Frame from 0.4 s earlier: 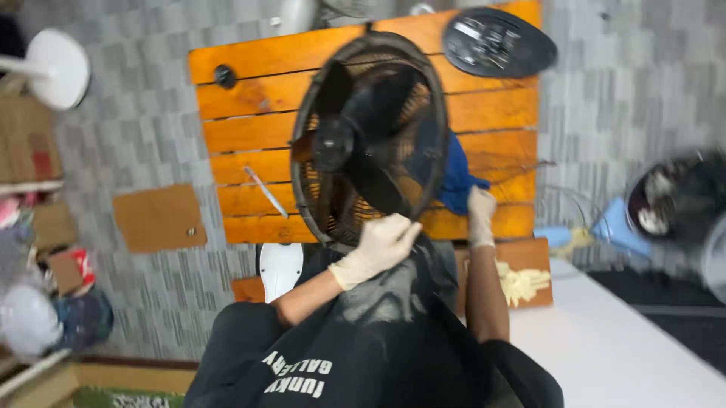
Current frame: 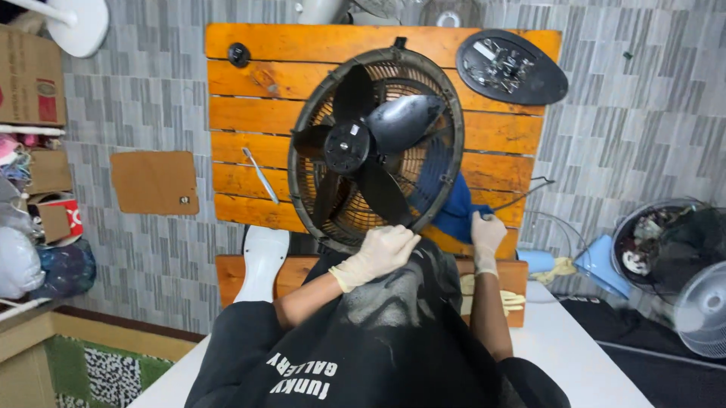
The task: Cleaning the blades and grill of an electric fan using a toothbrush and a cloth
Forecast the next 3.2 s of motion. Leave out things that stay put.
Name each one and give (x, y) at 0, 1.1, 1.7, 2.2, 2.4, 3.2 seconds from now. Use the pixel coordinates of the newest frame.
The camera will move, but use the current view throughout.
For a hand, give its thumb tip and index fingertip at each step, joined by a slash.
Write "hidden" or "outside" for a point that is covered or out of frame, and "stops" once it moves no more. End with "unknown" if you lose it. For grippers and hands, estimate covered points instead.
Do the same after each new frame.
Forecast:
black fan with blades and round grill: (375, 150) (374, 156) (375, 159) (383, 173) (373, 151) (373, 151)
blue cloth: (453, 206) (469, 209) stops
left hand: (416, 235)/(404, 248) (443, 234)/(439, 236) (442, 237)/(438, 238) (408, 229)/(406, 229) (270, 124)/(271, 133) (247, 58)/(227, 37)
right hand: (475, 213)/(481, 218) (482, 151)/(492, 156) (484, 149)/(487, 151) (502, 96)/(507, 94) (512, 94)/(518, 90) (503, 225)/(505, 234)

